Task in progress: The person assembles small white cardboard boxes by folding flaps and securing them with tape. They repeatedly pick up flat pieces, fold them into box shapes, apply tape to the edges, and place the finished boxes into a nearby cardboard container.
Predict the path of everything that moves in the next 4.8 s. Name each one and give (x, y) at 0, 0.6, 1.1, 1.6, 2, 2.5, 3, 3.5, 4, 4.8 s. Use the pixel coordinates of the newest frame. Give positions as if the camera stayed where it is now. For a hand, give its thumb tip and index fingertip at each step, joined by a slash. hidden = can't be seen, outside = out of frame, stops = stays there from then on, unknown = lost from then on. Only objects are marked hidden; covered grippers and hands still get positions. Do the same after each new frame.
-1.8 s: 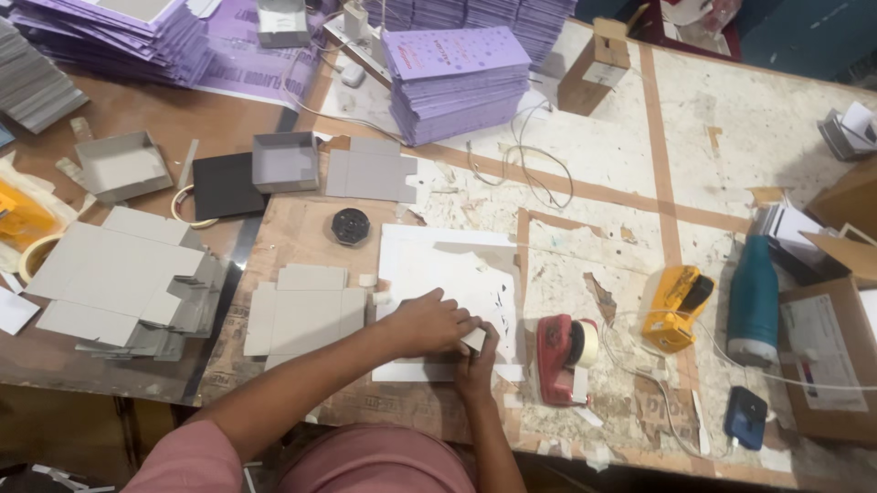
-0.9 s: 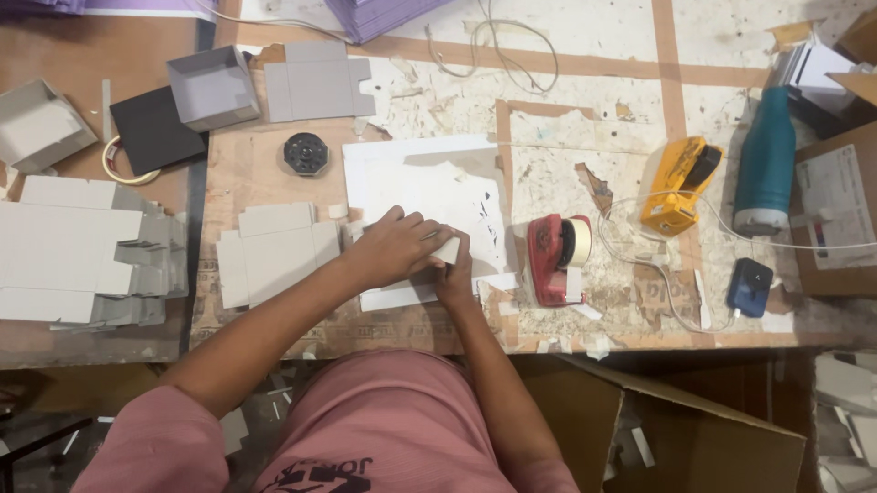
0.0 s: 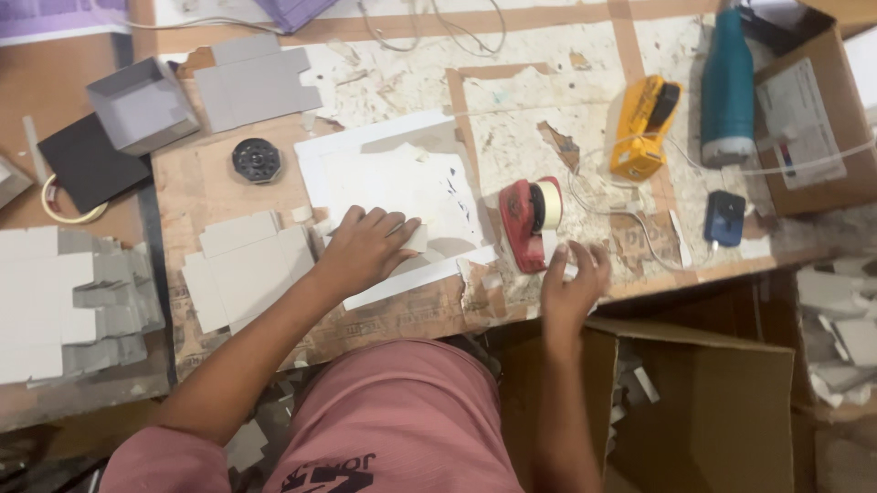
right hand: (556, 249)/(566, 241) (561, 269)/(558, 262) (569, 278)/(590, 271) (550, 246)/(584, 227) (562, 285)/(591, 265) (514, 280)/(571, 250) (430, 236)/(472, 186) (427, 237)/(463, 179) (422, 236)/(454, 174) (427, 232)/(455, 172)

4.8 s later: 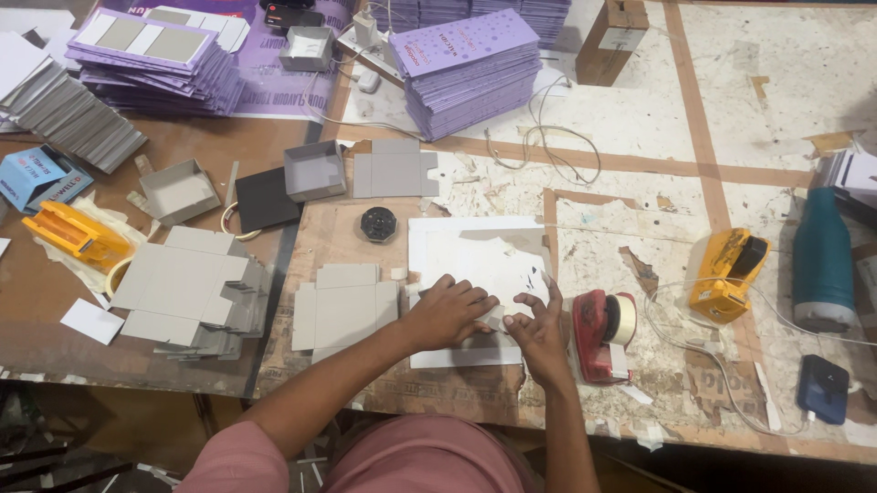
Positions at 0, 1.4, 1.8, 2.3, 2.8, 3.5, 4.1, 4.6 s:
small white cardboard box: (493, 315) (491, 315) (494, 313) (481, 326) (478, 328) (499, 316) (486, 327) (483, 329)
left hand: (486, 332)/(494, 302) (480, 332)/(494, 301) (487, 327)/(495, 296) (492, 311)/(492, 278) (490, 298)/(471, 301) (482, 349)/(499, 315) stops
right hand: (506, 321)/(543, 277) (494, 317)/(514, 276) (509, 317)/(528, 286) (497, 348)/(544, 311) (490, 363)/(523, 328) (495, 338)/(513, 302) (486, 340)/(501, 299) (484, 336)/(495, 297)

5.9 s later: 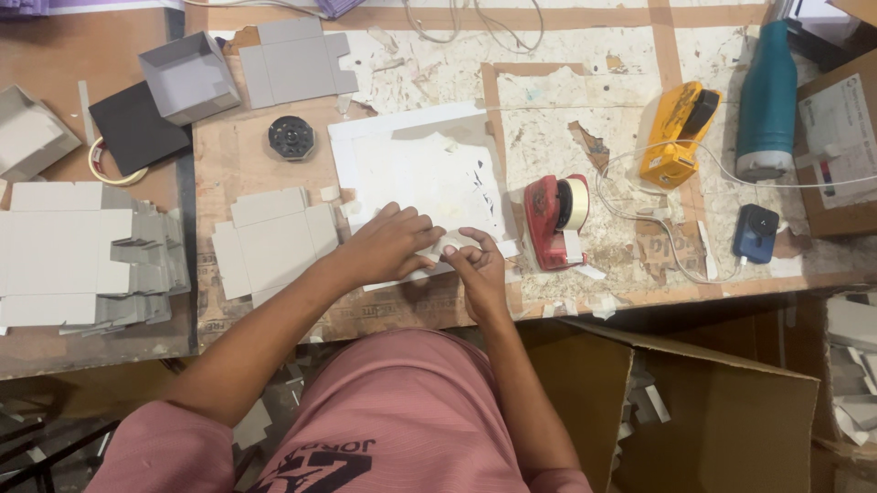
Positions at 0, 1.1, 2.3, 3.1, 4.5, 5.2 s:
small white cardboard box: (441, 248) (420, 229) (440, 236) (438, 237) (439, 235) (445, 237)
left hand: (432, 269)/(440, 235) (432, 283)/(441, 258) (435, 254)/(443, 226) stops
right hand: (449, 250)/(459, 230) (461, 242)/(459, 239) (582, 241)/(591, 243) (589, 254)/(585, 252) (588, 268)/(589, 268) (586, 267)/(613, 253)

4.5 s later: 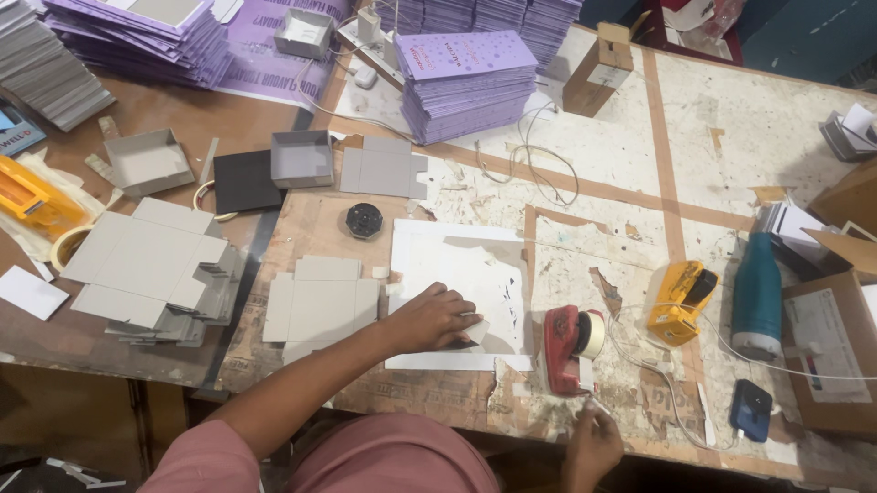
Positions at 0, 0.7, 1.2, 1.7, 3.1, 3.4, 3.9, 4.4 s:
small white cardboard box: (469, 330) (473, 333) (471, 333) (469, 336) (458, 359) (459, 361) (465, 355) (465, 355)
left hand: (466, 344)/(477, 319) (464, 347)/(477, 325) (462, 345)/(477, 322) (464, 346)/(479, 324) (468, 366)/(479, 353) (473, 364)/(483, 352) stops
right hand: (589, 404)/(590, 406) (589, 401)/(614, 396) (494, 348)/(519, 324) (476, 337)/(499, 316) (453, 383)/(455, 378) (453, 381)/(455, 374) (587, 383)/(587, 389) (590, 406)/(595, 407)

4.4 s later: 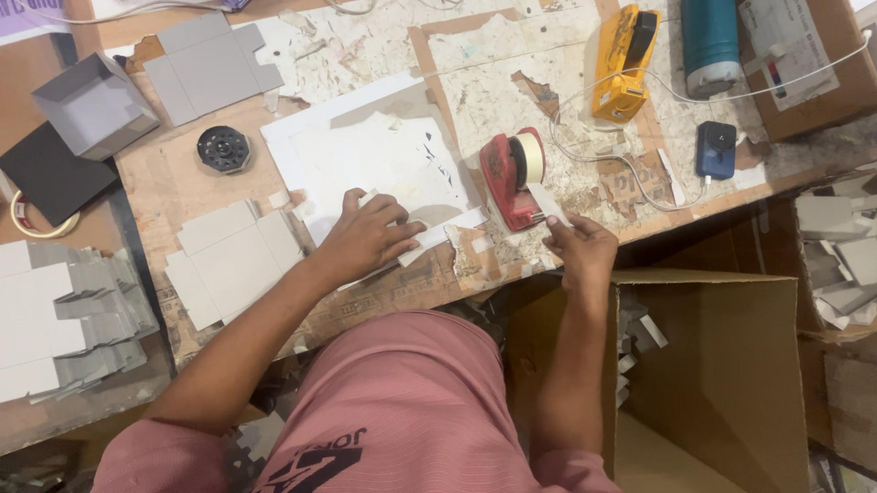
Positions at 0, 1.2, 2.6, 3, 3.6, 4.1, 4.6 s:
small white cardboard box: (400, 241) (403, 243) (657, 333) hidden hidden hidden hidden
foldable white cardboard box blank: (234, 260) (234, 260) (234, 260) (229, 267) (330, 253) (351, 212) (369, 208)
left hand: (413, 246)/(420, 229) (414, 241)/(418, 228) (323, 282)/(319, 204) (316, 284)/(301, 195) (280, 275)/(261, 217) (315, 222)/(322, 190) (375, 226)/(380, 192)
right hand: (552, 219)/(558, 215) (420, 260)/(439, 257) (655, 368)/(671, 348) (575, 313)/(594, 302) (394, 229)/(399, 201) (389, 209)/(383, 169) (376, 208)/(385, 180)

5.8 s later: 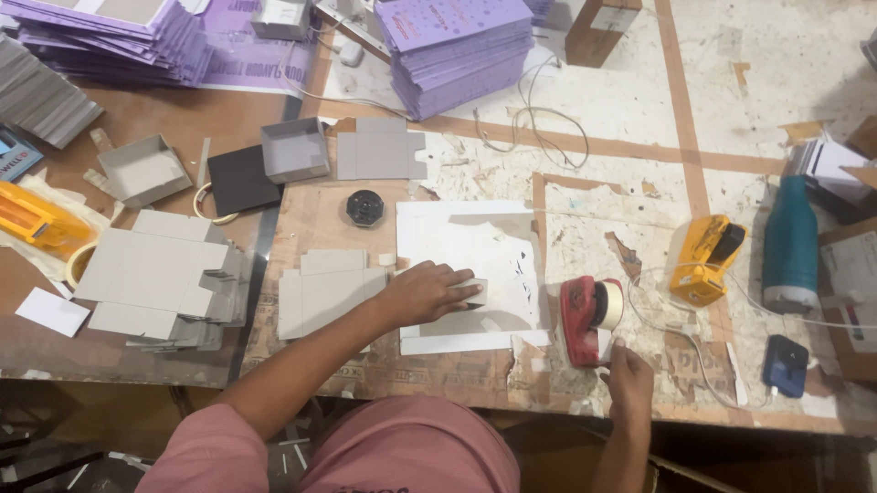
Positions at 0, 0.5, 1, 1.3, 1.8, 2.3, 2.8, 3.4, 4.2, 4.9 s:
foldable white cardboard box blank: (466, 293) (469, 295) (476, 301) (480, 302) (481, 299) (484, 299) (483, 301) (476, 302) (466, 304) (480, 321)
left hand: (464, 310)/(477, 289) (465, 311)/(478, 288) (473, 315)/(482, 295) (473, 315)/(484, 292) (472, 312)/(486, 293) (474, 313)/(488, 294) (474, 314)/(486, 297) (472, 315)/(482, 286) (491, 304)/(462, 269) (478, 341)/(500, 311)
right hand: (619, 342)/(605, 346) (618, 358)/(621, 351) (610, 382)/(611, 377) (630, 390)/(644, 393) (616, 348)/(646, 339) (634, 409)/(677, 405) (531, 319)/(592, 294) (486, 300)/(520, 255) (465, 366)/(496, 328) (484, 324)/(507, 300)

